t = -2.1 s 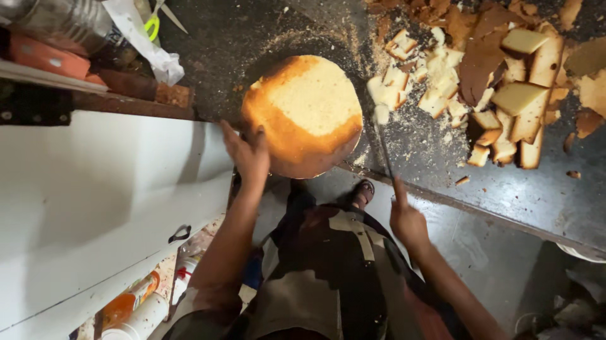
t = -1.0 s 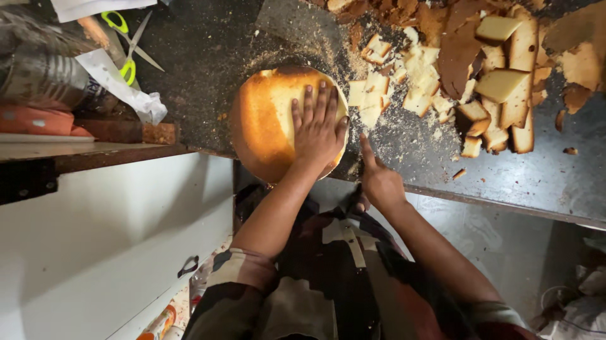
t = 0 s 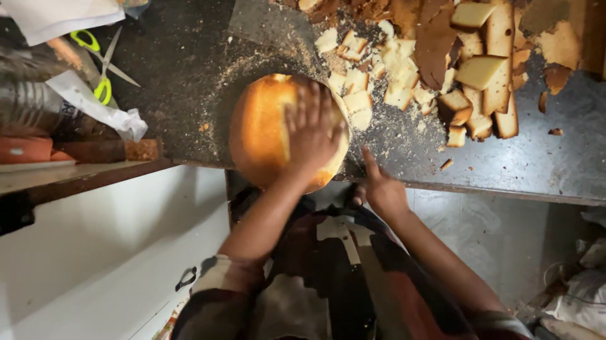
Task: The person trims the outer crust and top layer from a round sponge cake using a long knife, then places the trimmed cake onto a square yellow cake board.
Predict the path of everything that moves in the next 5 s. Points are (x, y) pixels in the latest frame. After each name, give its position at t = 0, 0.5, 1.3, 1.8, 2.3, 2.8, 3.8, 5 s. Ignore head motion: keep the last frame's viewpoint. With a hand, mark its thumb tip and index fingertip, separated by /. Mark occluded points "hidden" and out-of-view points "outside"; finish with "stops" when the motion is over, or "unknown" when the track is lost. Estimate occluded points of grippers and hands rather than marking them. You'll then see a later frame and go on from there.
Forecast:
round sponge cake: (289, 133) (285, 132) (278, 126) (278, 124) (278, 129) (278, 134) (269, 120) (273, 127)
long knife with wooden handle: (354, 127) (355, 147) (336, 104) (342, 116) (359, 155) (347, 149) (340, 137) (343, 151)
left hand: (337, 121)/(320, 88) (342, 128)/(329, 95) (336, 146)/(320, 99) (339, 147)/(322, 100) (328, 104)/(306, 72) (326, 111)/(309, 77) (330, 140)/(314, 98) (323, 119)/(306, 86)
right hand: (370, 181)/(369, 147) (381, 192)/(379, 164) (365, 158)/(356, 127) (368, 185)/(370, 155) (381, 203)/(381, 179) (357, 191)/(360, 165) (354, 177)/(355, 153) (354, 194)/(356, 167)

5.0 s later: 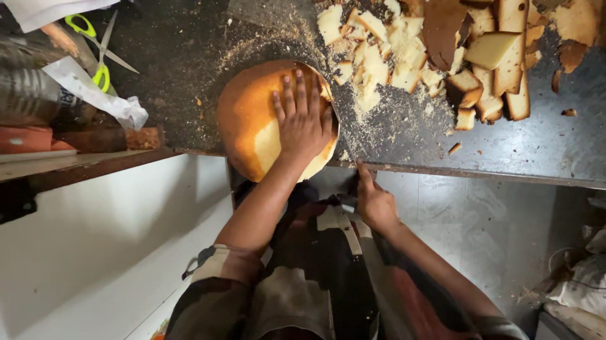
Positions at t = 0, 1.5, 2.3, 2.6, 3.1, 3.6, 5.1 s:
round sponge cake: (277, 121) (268, 128) (250, 115) (261, 106) (229, 111) (221, 112) (220, 114)
long knife with wooden handle: (348, 144) (346, 134) (319, 68) (318, 71) (292, 107) (234, 155) (283, 96)
left hand: (328, 111)/(310, 77) (318, 113)/(298, 79) (213, 131)/(179, 129) (224, 133)/(210, 123) (183, 148)/(176, 130) (181, 152)/(171, 135) (171, 124)/(150, 113)
right hand: (361, 187)/(363, 160) (364, 168)/(361, 146) (325, 106)/(324, 93) (318, 94)/(320, 81) (301, 143)/(306, 147) (264, 184)/(276, 194) (291, 121)/(293, 118)

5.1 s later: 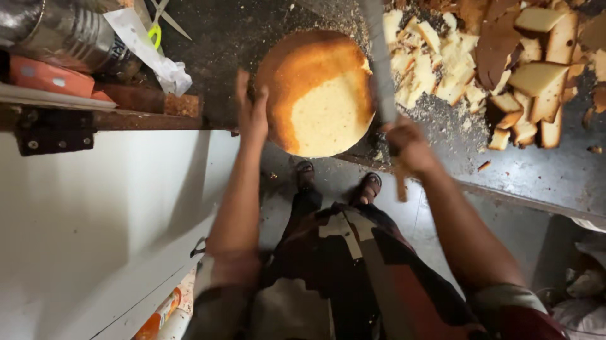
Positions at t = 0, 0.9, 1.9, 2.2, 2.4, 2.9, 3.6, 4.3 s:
round sponge cake: (315, 93) (350, 93) (360, 100) (358, 96) (358, 96) (362, 90) (306, 79) (307, 79)
long knife with wooden handle: (385, 90) (415, 110) (436, 119) (434, 107) (421, 94) (453, 40) (378, 105) (369, 77)
left hand: (267, 93)/(242, 76) (409, 104)/(404, 68) (418, 97)/(408, 63) (415, 96)/(405, 63) (415, 95)/(406, 63) (339, 138)/(339, 136) (369, 91)/(359, 59) (367, 90)/(357, 58)
right hand: (388, 117)/(387, 113) (413, 153)/(425, 129) (442, 161)/(448, 137) (439, 149)/(442, 125) (439, 142)/(439, 121) (453, 85)/(456, 82) (388, 145)/(389, 123) (381, 117)/(383, 101)

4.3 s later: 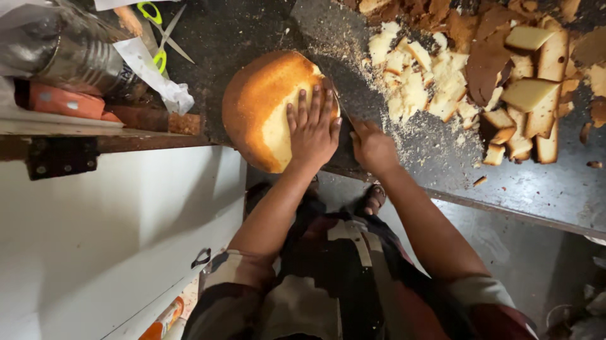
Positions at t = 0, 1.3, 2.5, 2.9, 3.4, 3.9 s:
round sponge cake: (281, 111) (298, 127) (315, 129) (312, 128) (316, 135) (323, 130)
long knife with wooden handle: (341, 104) (375, 159) (381, 129) (382, 145) (388, 163) (392, 151)
left hand: (337, 117)/(325, 89) (336, 96)/(309, 66) (361, 105)/(338, 72) (367, 123)/(353, 91) (334, 97)/(306, 72) (376, 123)/(359, 90)
right hand: (356, 140)/(356, 125) (396, 204)/(397, 182) (392, 162)/(392, 141) (393, 183)/(394, 160) (400, 196)/(402, 174) (401, 185)/(404, 163)

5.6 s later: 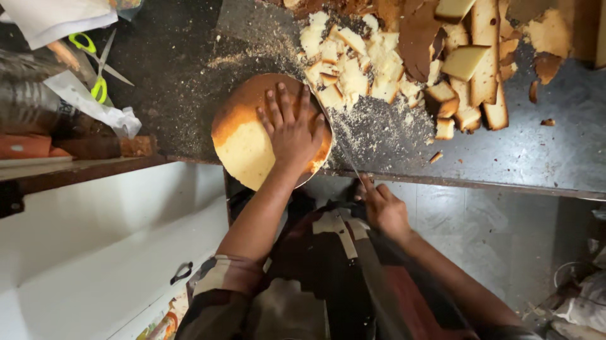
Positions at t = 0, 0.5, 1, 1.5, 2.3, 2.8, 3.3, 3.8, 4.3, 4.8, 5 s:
round sponge cake: (272, 131) (272, 127) (273, 129) (257, 121) (246, 120) (248, 120) (262, 124) (265, 125) (273, 127) stops
long knife with wooden handle: (348, 156) (359, 149) (337, 116) (346, 125) (329, 136) (347, 155) (333, 136) (350, 154) (346, 143) (331, 109) (354, 155)
left hand: (320, 117)/(304, 86) (341, 132)/(317, 95) (336, 135)/(316, 97) (288, 161)/(291, 132) (304, 118)/(286, 88) (248, 70)/(219, 61) (303, 95)/(283, 65) (295, 78)/(266, 64) (315, 100)/(294, 70) stops
right hand: (362, 186)/(361, 165) (377, 189)/(374, 169) (359, 150)/(354, 133) (369, 159)/(363, 139) (347, 170)/(342, 148) (372, 195)/(367, 176) (349, 168)/(345, 146) (372, 191)/(368, 169) (360, 178)/(359, 154) (351, 151)/(348, 128) (373, 188)/(370, 167)

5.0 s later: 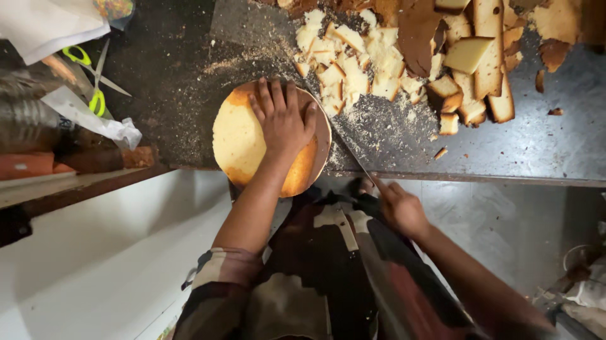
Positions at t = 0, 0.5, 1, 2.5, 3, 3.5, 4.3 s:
round sponge cake: (272, 138) (271, 140) (272, 143) (319, 149) outside outside (436, 212)
long knife with wooden handle: (354, 159) (346, 152) (328, 123) (381, 110) stops
left hand: (314, 106)/(290, 83) (322, 128)/(301, 97) (322, 128)/(302, 99) (262, 144)/(289, 135) (541, 313)/(559, 333) outside (371, 210)/(398, 200)
right hand: (375, 190)/(372, 170) (365, 183)/(359, 160) (351, 164)/(345, 142) (364, 124)/(368, 114) outside outside (495, 196)/(489, 184)

